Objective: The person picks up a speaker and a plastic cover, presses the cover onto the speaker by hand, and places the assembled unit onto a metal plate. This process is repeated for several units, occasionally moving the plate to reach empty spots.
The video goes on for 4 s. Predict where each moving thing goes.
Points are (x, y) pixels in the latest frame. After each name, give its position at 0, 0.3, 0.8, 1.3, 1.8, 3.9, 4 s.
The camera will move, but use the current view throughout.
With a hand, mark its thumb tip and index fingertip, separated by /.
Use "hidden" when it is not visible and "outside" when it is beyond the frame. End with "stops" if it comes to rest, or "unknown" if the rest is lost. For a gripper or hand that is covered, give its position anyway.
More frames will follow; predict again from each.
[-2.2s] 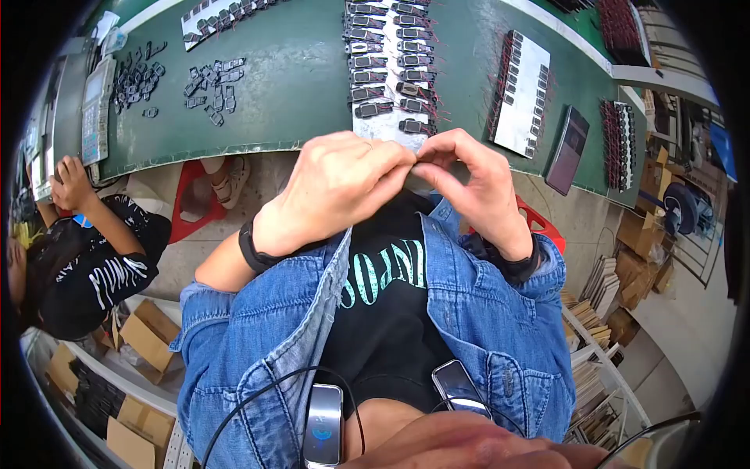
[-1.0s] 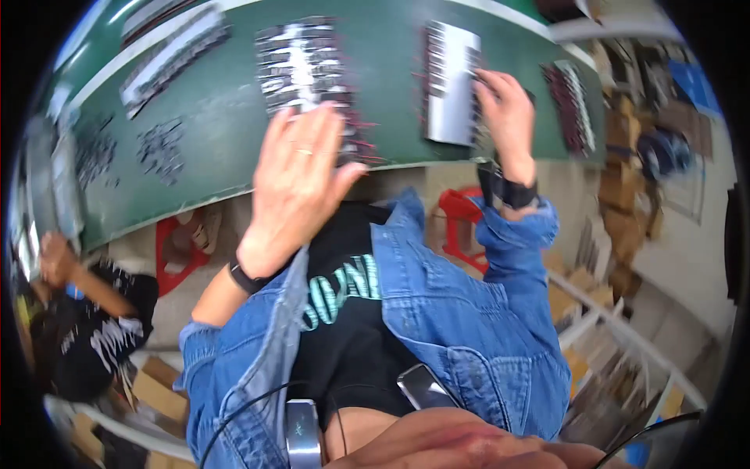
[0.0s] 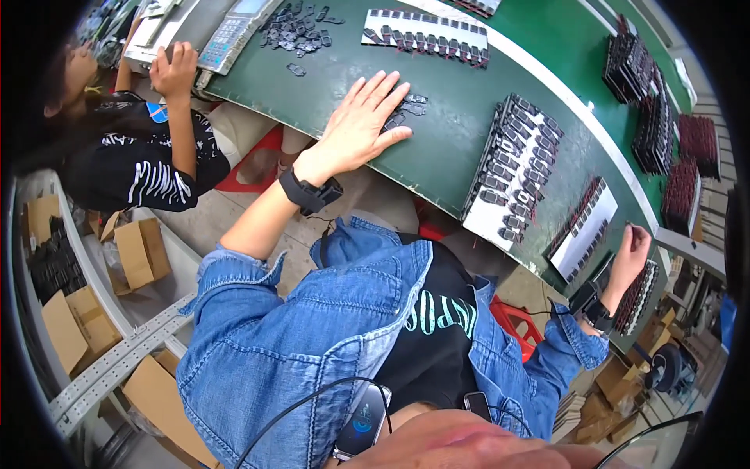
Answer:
small black wired speaker: (629, 226) (629, 271) (570, 245) (531, 228) (513, 222) (490, 212) (490, 212)
black plastic cover: hidden hidden (488, 125) (514, 222) (506, 217) hidden hidden
left hand: (408, 131)/(409, 90) (414, 102)/(418, 86) (478, 133)/(488, 122) (508, 228)/(529, 213) (501, 229)/(518, 208) (405, 113)/(408, 104) (406, 112)/(409, 102)
right hand: (627, 228)/(629, 225) (627, 275)/(633, 264) (565, 255)/(569, 237) (534, 232)/(539, 217) (517, 230)/(522, 215) (605, 228)/(609, 219) (604, 226)/(608, 219)

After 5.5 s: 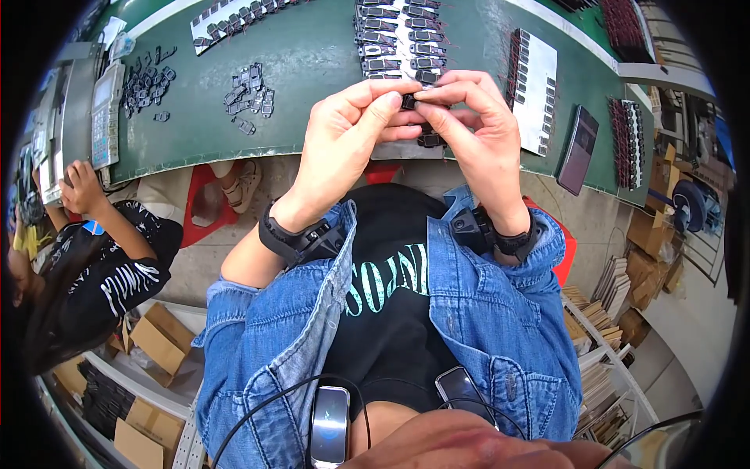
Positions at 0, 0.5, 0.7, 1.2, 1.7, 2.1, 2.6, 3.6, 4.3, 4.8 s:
small black wired speaker: (409, 102) (417, 110) (418, 117) (398, 149) (397, 145) (397, 129) (394, 144) stops
black plastic cover: (404, 102) (414, 110) (415, 117) (392, 148) hidden hidden hidden hidden hidden hidden
small black wired speaker: hidden hidden hidden hidden hidden hidden hidden (561, 87) (579, 112) (439, 101)
left hand: (394, 96)/(414, 86) (406, 106)/(415, 75) (409, 121)/(415, 91) (381, 162)/(375, 157) (383, 151)/(377, 140) (378, 156)/(389, 144) (371, 154)/(384, 141) (268, 95)/(265, 86) (268, 74)/(262, 69) (426, 111)/(433, 87)
right hand: (429, 107)/(424, 95) (429, 113)/(424, 98) (432, 125)/(428, 107) (418, 172)/(407, 156) (417, 167)/(404, 150) (461, 96)/(447, 73) (515, 99)/(506, 77) (565, 92)/(564, 81) (585, 119)/(585, 106) (449, 114)/(440, 99)

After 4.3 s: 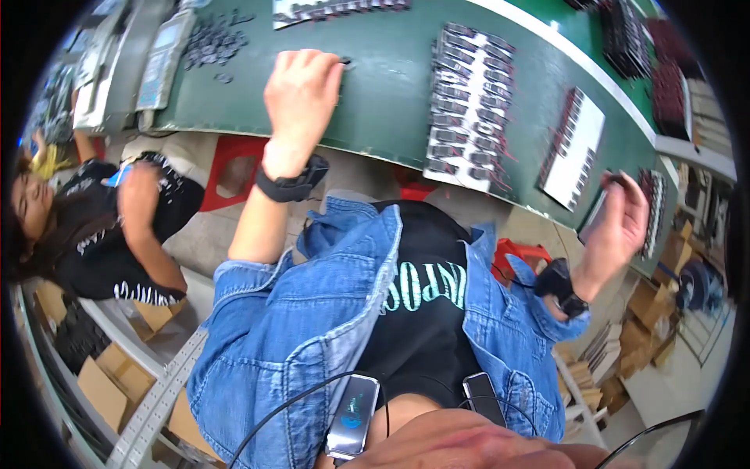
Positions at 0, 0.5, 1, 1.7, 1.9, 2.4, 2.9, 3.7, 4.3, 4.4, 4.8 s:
small black wired speaker: (612, 178) (495, 141) (481, 137) (483, 154) (483, 158) (482, 156) (479, 154) (478, 153) (451, 204) (447, 205) (512, 191)
black plastic cover: hidden (494, 136) (476, 136) (479, 153) (479, 157) (478, 155) (475, 153) (475, 152) hidden hidden hidden
left hand: (339, 66)/(335, 59) (483, 148)/(494, 127) (467, 147)/(481, 121) (470, 161)/(481, 141) (468, 163)/(480, 143) (468, 163)/(479, 143) (465, 163)/(474, 141) (464, 158)/(472, 140) (442, 205)/(442, 192) (438, 214)/(437, 201) (432, 179)/(440, 169)
right hand: (615, 186)/(618, 174) (501, 154)/(496, 138) (497, 151)/(499, 136) (496, 158)/(493, 149) (495, 157)/(490, 151) (494, 160)/(490, 151) (488, 165)/(491, 144) (486, 166)/(488, 148) (462, 209)/(463, 196) (455, 216)/(457, 204) (505, 206)/(514, 196)

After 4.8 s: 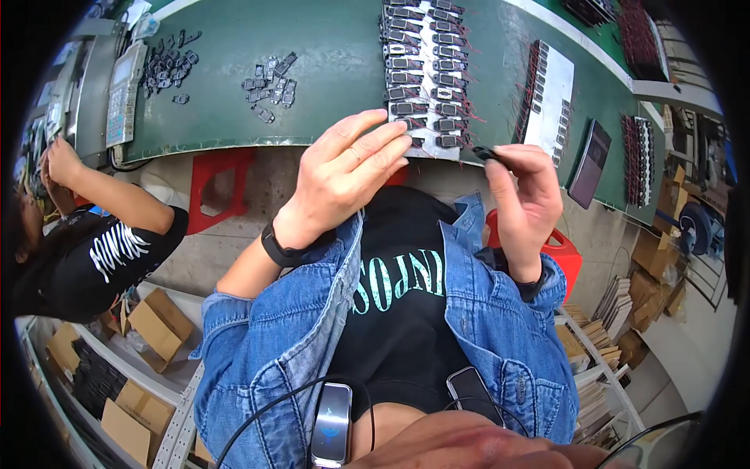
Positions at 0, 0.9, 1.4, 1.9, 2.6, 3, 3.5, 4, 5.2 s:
small black wired speaker: (484, 154) (499, 138) (507, 130) (524, 135) outside outside (602, 27) (570, 63) (580, 66)
left hand: (396, 158)/(401, 144) (407, 132)/(417, 87) (413, 98)/(413, 53) (419, 125)/(432, 62) (431, 168)/(451, 131) (435, 166)/(451, 128) (428, 158)/(441, 115) (396, 144)/(405, 111) outside
right hand: (480, 171)/(488, 158) (500, 151)/(510, 136) (505, 144)/(515, 130) (528, 143)/(532, 128) outside outside (603, 36)/(599, 25) (570, 64)/(568, 59) (534, 142)/(588, 132)

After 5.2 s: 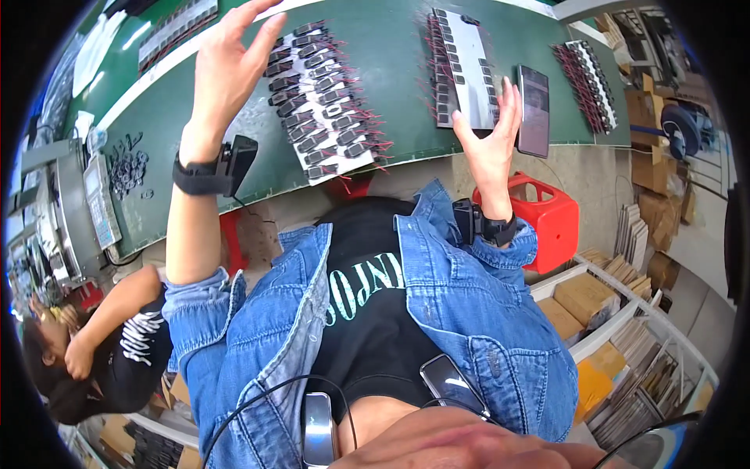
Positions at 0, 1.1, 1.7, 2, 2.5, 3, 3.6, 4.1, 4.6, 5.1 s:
metal plate with speakers: (468, 70) (325, 90) (353, 86) stops
black plastic cover: hidden hidden hidden hidden (233, 118) (237, 98) (306, 104) (363, 131) (327, 115) (336, 56)
left hand: (285, 19)/outside (313, 125)/(322, 154) (281, 143)/(276, 152) (221, 138)/(216, 145) (224, 127)/(223, 129) (233, 113)/(229, 94) (284, 113)/(297, 98) (345, 128)/(359, 128) (310, 121)/(325, 110) (324, 78)/(315, 53)
right hand: (458, 114)/(507, 81) (362, 170)/(342, 149) (311, 8)/(297, 4) (304, 20)/(294, 16) (309, 17)/(301, 11) (304, 16)/(297, 9) (320, 11)/(307, 8) (321, 6)/(312, 0) outside (369, 72)/(348, 64)

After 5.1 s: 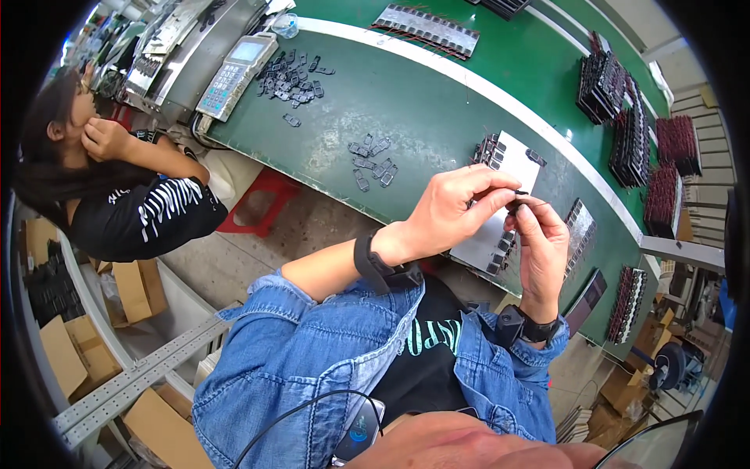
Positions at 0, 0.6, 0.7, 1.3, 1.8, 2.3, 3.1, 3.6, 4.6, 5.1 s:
black plastic cover: (520, 192) (492, 196) (495, 202) (493, 215) (495, 223) hidden hidden hidden hidden hidden
small black wired speaker: (513, 208) (510, 200) (510, 208) (499, 217) (499, 224) (530, 169) stops
small black wired speaker: hidden hidden hidden hidden hidden (514, 204) (520, 203) (526, 203) (497, 205) (498, 213)
black plastic cover: hidden hidden hidden hidden hidden hidden hidden (399, 130) (495, 204) (498, 212)
left hand: (503, 196)/(512, 179) (490, 210)/(503, 188) (487, 212)/(503, 190) (486, 221)/(496, 206) (489, 229)/(498, 216) (476, 190)/(481, 170) (379, 147)/(377, 140) (396, 134)/(402, 126) (489, 205)/(501, 196) (488, 214)/(494, 204)
right hand: (521, 212)/(513, 197) (518, 211)/(515, 200) (516, 213)/(516, 201) (504, 224)/(505, 209) (498, 234)/(505, 216) (536, 175)/(537, 167) (527, 211)/(529, 201) (533, 215)/(535, 205) (505, 214)/(508, 204) (505, 219)/(512, 200)

